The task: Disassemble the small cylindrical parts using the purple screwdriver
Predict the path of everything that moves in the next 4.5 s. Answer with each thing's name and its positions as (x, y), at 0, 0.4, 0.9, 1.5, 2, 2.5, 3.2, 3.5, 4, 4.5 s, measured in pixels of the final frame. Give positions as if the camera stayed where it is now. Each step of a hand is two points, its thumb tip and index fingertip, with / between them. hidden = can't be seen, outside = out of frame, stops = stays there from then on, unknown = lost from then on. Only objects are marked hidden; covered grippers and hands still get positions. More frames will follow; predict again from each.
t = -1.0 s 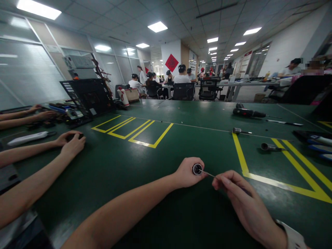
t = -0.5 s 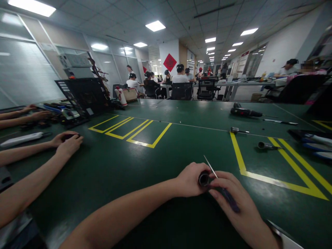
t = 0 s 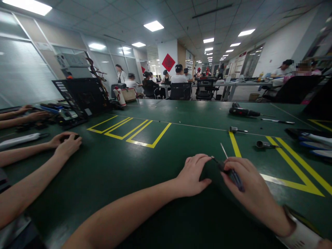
purple screwdriver: (232, 172) (253, 162) (272, 153) (262, 151) (254, 149) (226, 173) (230, 188) (230, 190) (256, 182) (247, 185)
metal cylindrical part with shaft: (221, 165) (230, 163) (242, 161) (256, 158) stops
metal cylindrical part with shaft: (261, 145) (261, 145) (261, 145) (257, 143) (242, 155) (215, 178) (214, 189) (217, 187) (208, 167) (196, 156)
left hand: (211, 183)/(213, 159) (212, 184)/(215, 168) (212, 185)/(215, 171) (212, 185)/(215, 173) (212, 185)/(216, 173) (217, 195)/(219, 175) (215, 198)/(219, 189) (216, 200)/(214, 196) (207, 170)/(204, 164) (194, 154)/(198, 149)
right hand: (226, 173)/(224, 171) (266, 154)/(263, 150) (267, 152)/(269, 155) (254, 145)/(253, 142) (252, 149)/(250, 152) (222, 181)/(219, 177) (224, 193)/(221, 190) (226, 196)/(220, 191) (248, 176)/(239, 178) (235, 180)/(236, 193)

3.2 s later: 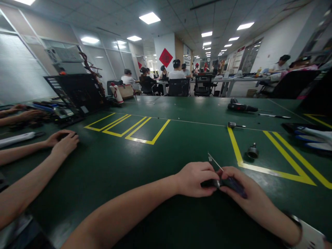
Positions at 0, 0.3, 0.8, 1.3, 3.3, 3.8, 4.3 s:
purple screwdriver: (229, 180) (229, 182) (254, 173) (245, 177) hidden (250, 178) (244, 179)
metal cylindrical part with shaft: (215, 181) (217, 179) (207, 161) (195, 151) (226, 186) (220, 172) (222, 172)
left hand: (215, 190)/(218, 182) (216, 192)/(213, 188) (207, 164)/(204, 159) (194, 149)/(197, 144) (224, 187)/(227, 175) (220, 179)/(218, 162) (221, 179)/(220, 162)
right hand: (223, 185)/(221, 182) (225, 188)/(219, 184) (246, 168)/(238, 171) (234, 173)/(235, 185) unknown

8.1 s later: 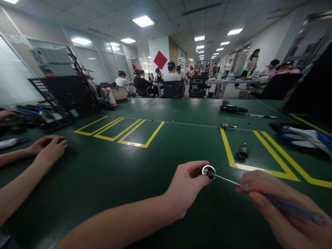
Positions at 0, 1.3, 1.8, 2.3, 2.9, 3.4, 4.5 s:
purple screwdriver: (267, 197) (249, 211) (291, 170) (246, 147) (242, 151) (245, 153) (214, 175)
metal cylindrical part with shaft: (209, 173) (209, 176) (215, 189) (237, 199) (272, 213) (271, 213) (176, 160)
left hand: (212, 180)/(211, 163) (214, 187)/(215, 168) (218, 200)/(225, 185) (241, 209)/(248, 195) (273, 219)/(287, 208) (272, 220)/(281, 206) (185, 165)/(180, 162)
right hand: (251, 198)/(243, 191) (247, 215)/(237, 213) (265, 168)/(257, 158) (237, 151)/(239, 146) (239, 155)/(236, 151) (240, 156)/(238, 153) (205, 170)/(205, 174)

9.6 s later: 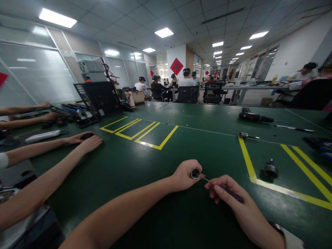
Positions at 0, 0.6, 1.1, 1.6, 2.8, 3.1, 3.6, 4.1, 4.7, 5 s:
purple screwdriver: (222, 188) (222, 189) (222, 189) (224, 194) (224, 193) (225, 196) (224, 194) (221, 185) (222, 188) (224, 187)
right hand: (215, 186)/(210, 188) (215, 187)/(210, 189) (215, 186)/(210, 189) (216, 193)/(211, 195) (218, 191)/(214, 198) (218, 194)/(214, 200) (217, 192)/(213, 197) (219, 180)/(215, 188) (218, 181)/(215, 190) (218, 182)/(213, 188)

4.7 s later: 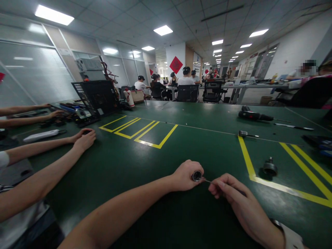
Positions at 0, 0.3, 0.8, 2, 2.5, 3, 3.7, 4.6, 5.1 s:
purple screwdriver: (221, 187) (223, 186) (221, 195) (221, 186) (227, 189) (223, 193) (218, 201) (310, 181) (279, 170)
metal cylindrical part with shaft: (196, 176) (195, 174) (197, 177) (196, 175) (194, 172) (199, 181) (208, 191) (295, 175) (297, 177)
left hand: (205, 182)/(200, 179) (204, 179)/(200, 177) (205, 183)/(202, 179) (207, 183)/(201, 178) (206, 178)/(200, 175) (206, 190)/(207, 179) (204, 196)/(220, 177) (209, 193)/(216, 178) (212, 196)/(217, 185)
right hand: (217, 180)/(214, 189) (217, 180)/(212, 187) (214, 194)/(210, 197) (219, 181)/(215, 189) (221, 187)/(215, 191) (216, 199)/(212, 193) (214, 201)/(206, 199) (296, 177)/(306, 179) (271, 172)/(273, 170)

